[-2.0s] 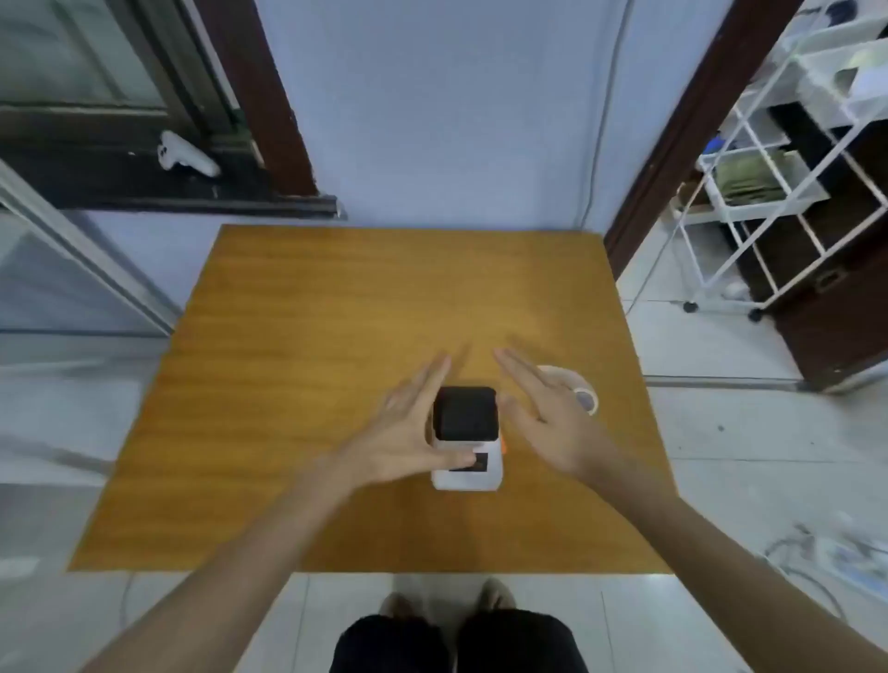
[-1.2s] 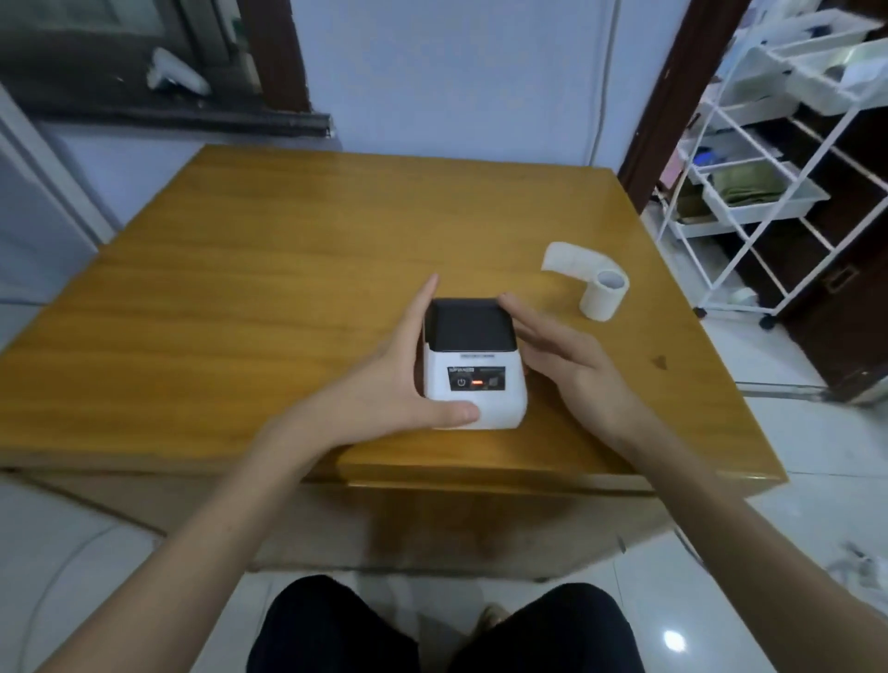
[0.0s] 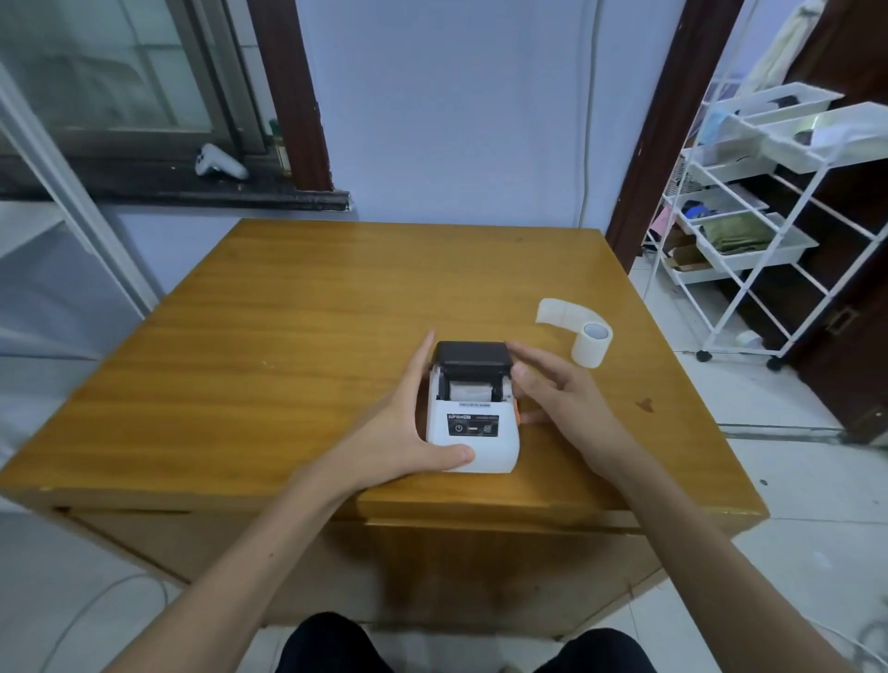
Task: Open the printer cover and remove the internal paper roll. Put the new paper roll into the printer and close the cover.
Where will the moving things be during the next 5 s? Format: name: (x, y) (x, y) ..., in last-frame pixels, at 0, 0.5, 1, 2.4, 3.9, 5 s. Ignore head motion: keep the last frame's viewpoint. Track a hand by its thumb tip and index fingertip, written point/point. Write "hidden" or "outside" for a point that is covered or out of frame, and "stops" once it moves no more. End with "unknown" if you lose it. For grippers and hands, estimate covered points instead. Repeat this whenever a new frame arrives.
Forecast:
large white paper roll with loose end: (591, 344) (591, 344) (591, 344) (588, 344) (479, 368) (471, 390)
small white paper roll: (472, 393) (472, 393) (465, 393) (617, 380) stops
left hand: (475, 455)/(432, 327) (480, 456)/(430, 324) (477, 454)/(431, 322) (478, 456)/(436, 326) (480, 454)/(474, 377) (478, 454)/(453, 392)
right hand: (513, 364)/(501, 340) (530, 306)/(523, 332) (464, 400)/(459, 387) (572, 341)/(609, 341) (479, 344)/(480, 354) (475, 388)/(480, 393)

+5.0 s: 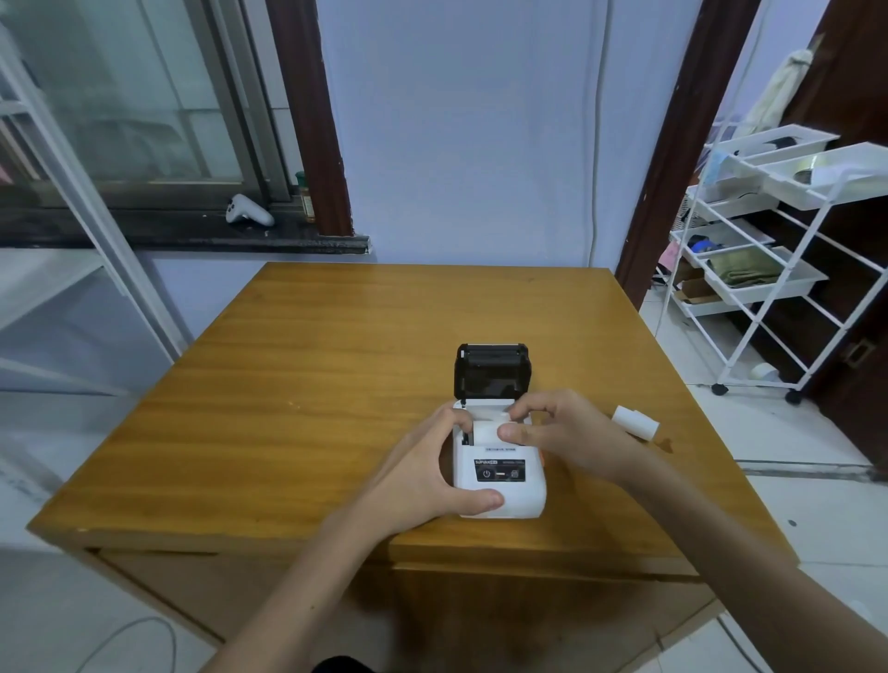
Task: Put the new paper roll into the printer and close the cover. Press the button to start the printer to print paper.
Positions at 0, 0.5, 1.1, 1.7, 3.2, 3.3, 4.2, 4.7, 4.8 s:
left hand: (502, 498)/(475, 435) (503, 499)/(476, 431) (507, 500)/(489, 426) (504, 501)/(488, 428) (509, 515)/(475, 416) (509, 516)/(479, 422) (512, 512)/(484, 400) stops
right hand: (496, 431)/(501, 435) (511, 404)/(502, 428) (504, 425)/(498, 424) (518, 340)/(493, 360) (510, 431)/(507, 393) (510, 434)/(506, 394) (513, 459)/(519, 383) (513, 457)/(517, 386) (518, 442)/(517, 386)

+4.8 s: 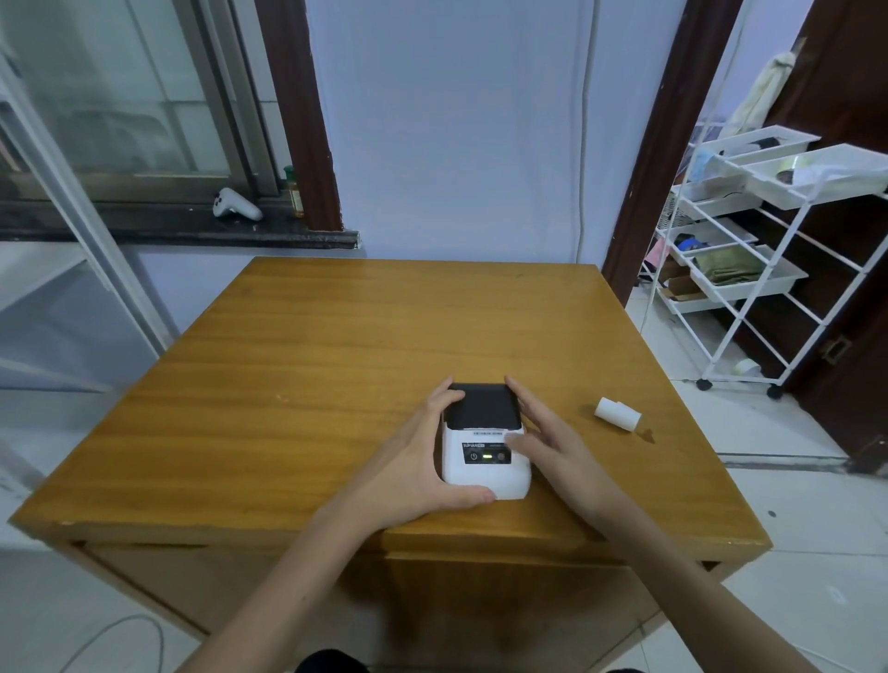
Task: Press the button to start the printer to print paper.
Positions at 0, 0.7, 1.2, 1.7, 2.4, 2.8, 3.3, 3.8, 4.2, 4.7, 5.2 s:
left hand: (497, 500)/(466, 387) (497, 498)/(454, 372) stops
right hand: (503, 431)/(503, 377) (512, 416)/(505, 376) (512, 415)/(505, 376) (512, 415)/(503, 374) (529, 417)/(500, 377) (497, 452)/(498, 377) (517, 408)/(504, 376) stops

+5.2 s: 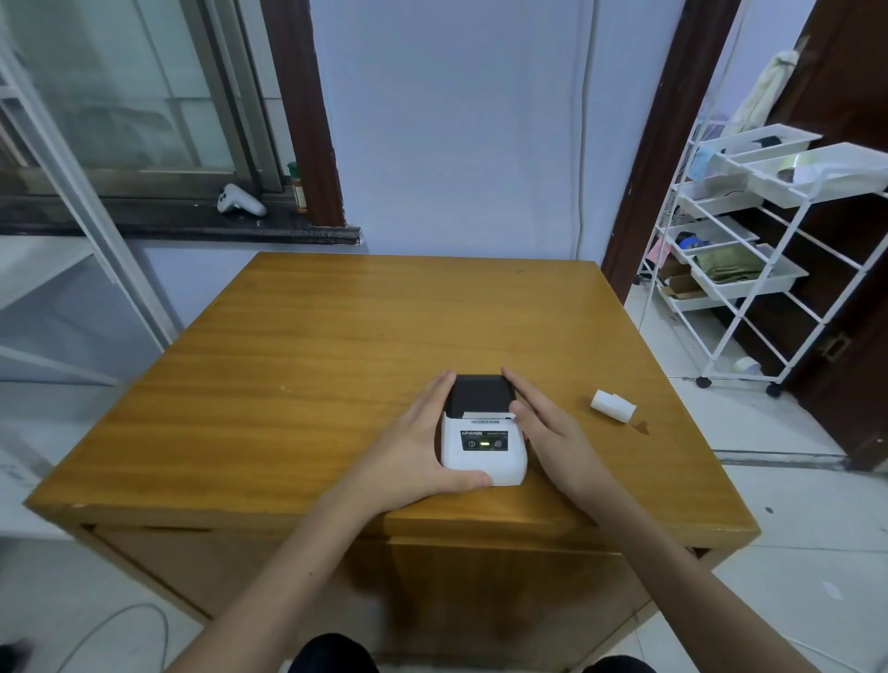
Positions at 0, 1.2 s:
left hand: (493, 479)/(453, 365) (486, 462)/(445, 360)

